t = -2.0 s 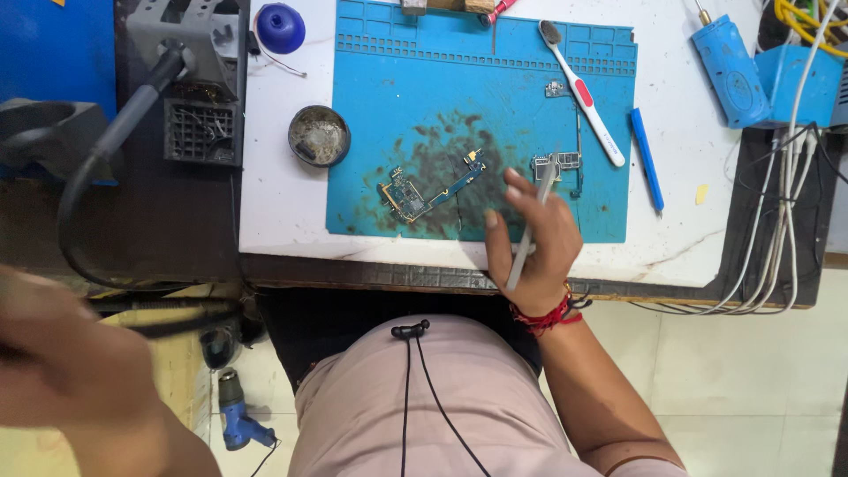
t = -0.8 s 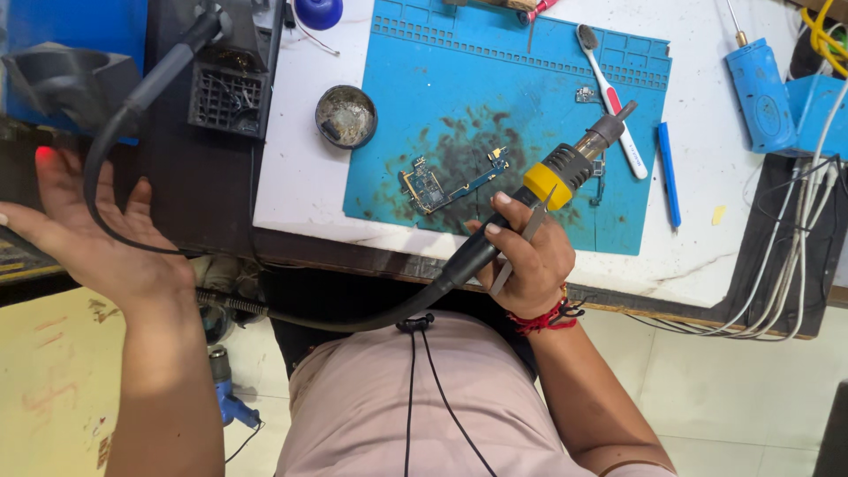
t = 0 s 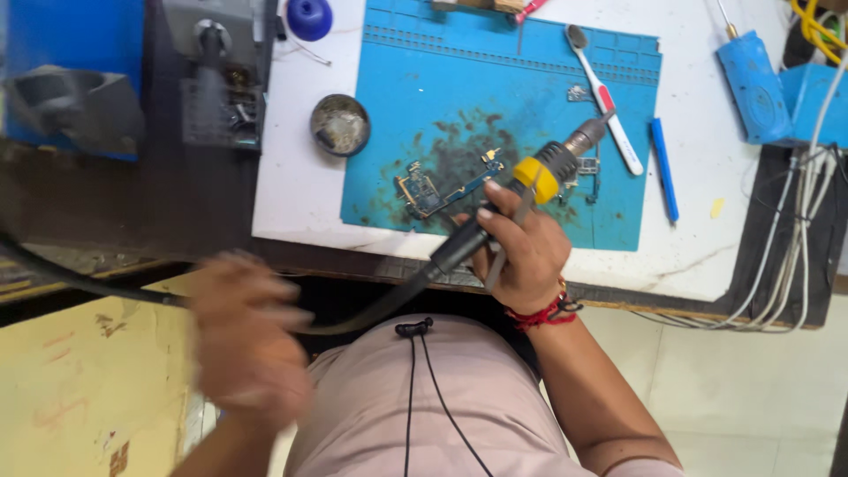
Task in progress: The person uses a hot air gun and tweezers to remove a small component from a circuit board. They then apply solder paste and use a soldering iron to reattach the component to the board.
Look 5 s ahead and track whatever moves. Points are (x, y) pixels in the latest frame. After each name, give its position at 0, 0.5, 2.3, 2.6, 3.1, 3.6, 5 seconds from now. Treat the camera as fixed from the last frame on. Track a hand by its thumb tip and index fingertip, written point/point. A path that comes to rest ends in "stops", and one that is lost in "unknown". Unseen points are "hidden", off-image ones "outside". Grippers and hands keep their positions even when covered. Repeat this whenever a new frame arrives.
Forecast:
hot air gun with yellow collar: (519, 193) (514, 173) (521, 198) (521, 201) (523, 201) (512, 196) (515, 210)
metal tweezers: (511, 236) (508, 209) (519, 240) (518, 242) (521, 242) (511, 244) (517, 255)
grey soldering iron stand: (219, 73) (272, 107) hidden (213, 30) (226, 32) hidden hidden
soldering iron with dark grey handle: (209, 66) (330, 170) hidden (166, 32) (139, 18) hidden hidden
left hand: (253, 320)/(201, 265) (387, 352)/(344, 312) unknown
right hand: (466, 223)/(488, 211) (455, 208)/(479, 196) (459, 237)/(490, 221) (456, 241)/(492, 225) (453, 240)/(493, 228) (453, 238)/(486, 223) (455, 247)/(486, 243)

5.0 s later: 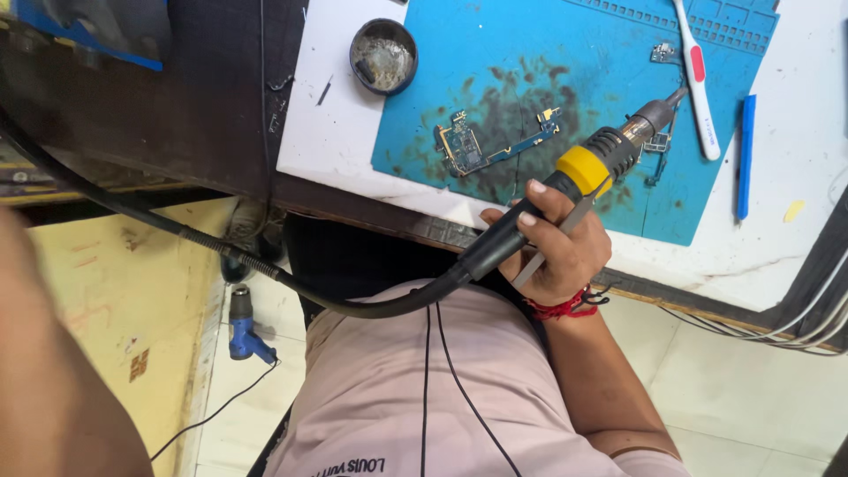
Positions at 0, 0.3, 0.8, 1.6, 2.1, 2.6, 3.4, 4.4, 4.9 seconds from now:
hot air gun with yellow collar: (567, 186) (568, 186) (572, 177) (428, 113) (511, 48) (482, 49) (487, 47) (498, 55) (500, 56)
metal tweezers: (560, 236) (561, 237) (561, 225) (589, 225) (600, 214) (616, 190) (596, 191) stops
left hand: (98, 203)/(80, 186) (275, 199)/(252, 174) (313, 276)/(295, 263) (366, 162)/(356, 111) outside/(525, 26) outside/(489, 24) outside/(499, 19) outside/(504, 38) outside/(508, 31)
right hand: (491, 218)/(529, 219) (489, 220)/(530, 220) (494, 205)/(535, 203) (538, 225)/(551, 192) (573, 189)/(589, 167) (579, 172)/(595, 154) (566, 171)/(581, 157) stops

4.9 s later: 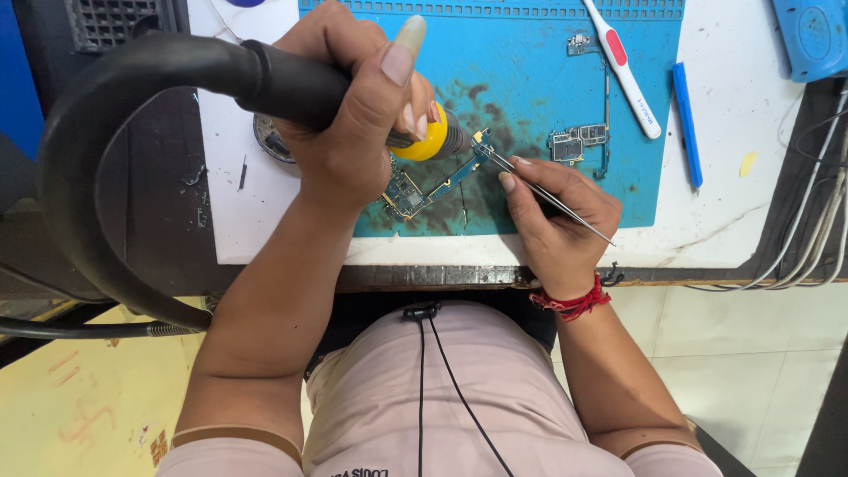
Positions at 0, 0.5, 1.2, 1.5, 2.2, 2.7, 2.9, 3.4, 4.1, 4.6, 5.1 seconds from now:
hot air gun with yellow collar: (376, 114) (373, 114) (378, 113) (377, 112) (373, 109) (354, 104) (352, 108) (350, 163) outside outside outside
metal tweezers: (547, 196) (546, 197) (543, 198) (543, 199) (543, 196) (572, 183) (571, 177) (562, 184) (544, 194) (545, 198) (546, 190)
left hand: (399, 47)/(378, 86) (401, 51)/(376, 90) (403, 51)/(382, 90) (402, 48)/(381, 88) (398, 46)/(375, 81) (348, 39)/(347, 78) (341, 49)/(338, 83) (288, 126)/(293, 143) outside/(7, 346) outside/(62, 229) (204, 241)/(197, 227)
right hand: (508, 178)/(521, 162) (509, 178)/(521, 165) (509, 178)/(521, 166) (509, 178)/(520, 166) (509, 178)/(520, 166) (539, 153)/(552, 141) (534, 146)/(549, 133) (528, 154)/(543, 143) (506, 171)/(522, 157) stops

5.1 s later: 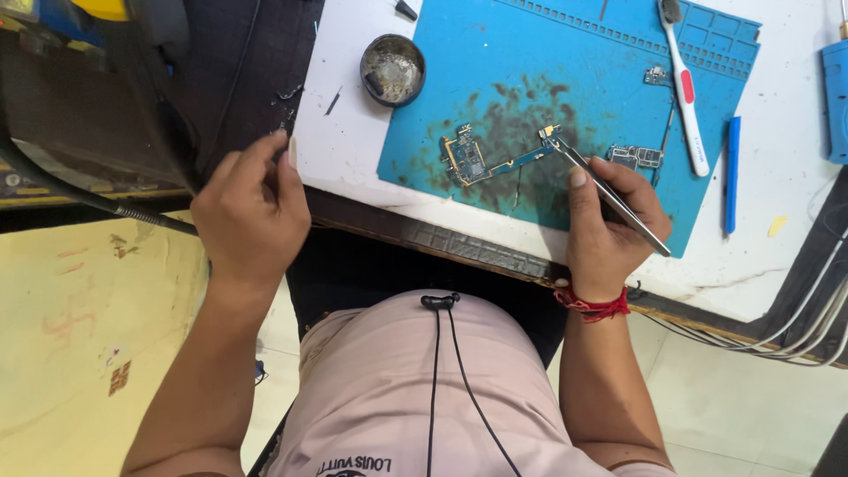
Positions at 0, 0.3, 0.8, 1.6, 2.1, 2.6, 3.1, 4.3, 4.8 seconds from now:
left hand: (287, 154)/(282, 140) (274, 152)/(266, 123) (276, 142)/(276, 130) outside (245, 4)/outside (264, 3)/outside outside outside outside

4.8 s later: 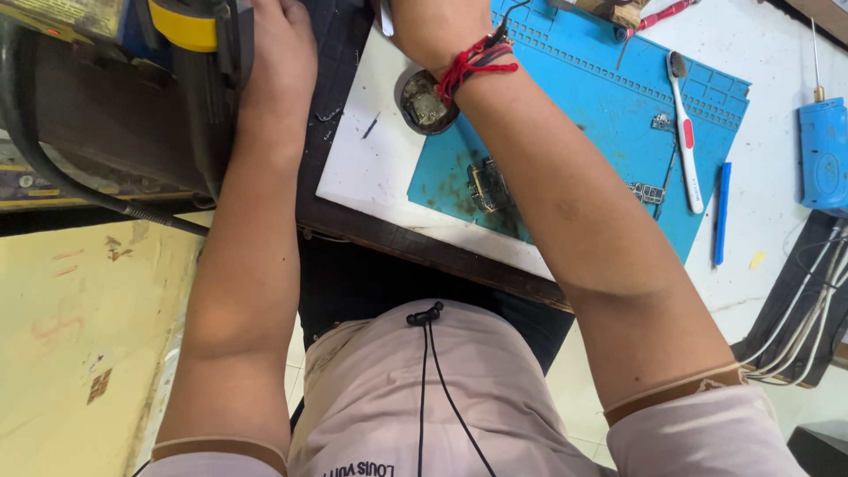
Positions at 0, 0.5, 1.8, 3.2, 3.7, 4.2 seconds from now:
metal tweezers: hidden (381, 50) hidden hidden (437, 37) (422, 41)
left hand: outside (298, 61)/(280, 8) (316, 128)/(318, 104) (357, 168)/(347, 141) (349, 158)/(345, 124) (349, 131)/(345, 116)

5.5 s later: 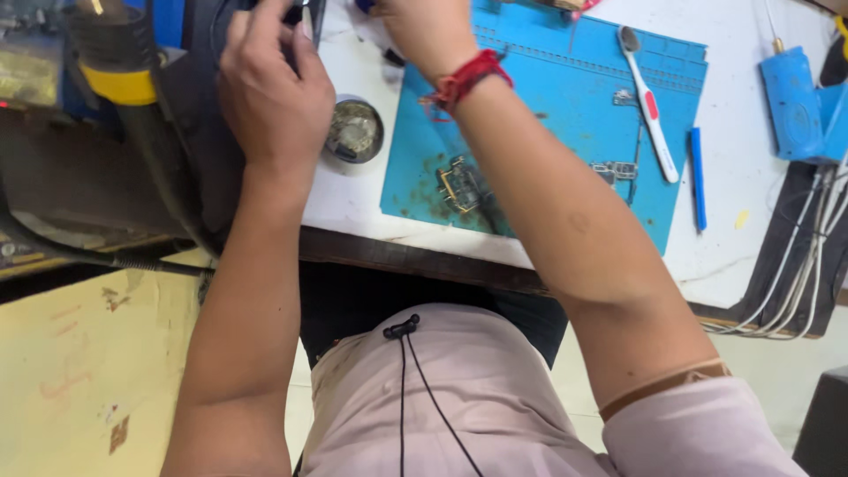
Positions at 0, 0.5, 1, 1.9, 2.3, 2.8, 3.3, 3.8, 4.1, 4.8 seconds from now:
metal tweezers: hidden hidden (514, 234) (482, 229) (617, 194) (602, 202) (600, 166) (594, 162) (537, 204) (464, 189)
grey soldering iron stand: (285, 11) (254, 7) hidden hidden hidden hidden hidden hidden hidden hidden
blue L-shaped circuit board with gold edges: (462, 186) (462, 186) (462, 186) (437, 181) (440, 169) (426, 111) (424, 112) (424, 119) (427, 144) (427, 193)
circuit board with silver shield frames: (615, 171) (615, 171) (615, 171) (615, 171) (615, 171) (558, 178) (557, 141) stops
left hand: (297, 27)/outside (337, 77)/(317, 52) (428, 206)/(416, 142) (420, 208)/(418, 143) (424, 197)/(422, 140) (417, 145)/(402, 87) (416, 143)/(390, 79) (413, 151)/(391, 90) (443, 220)/(421, 163) (321, 217)/(300, 192)

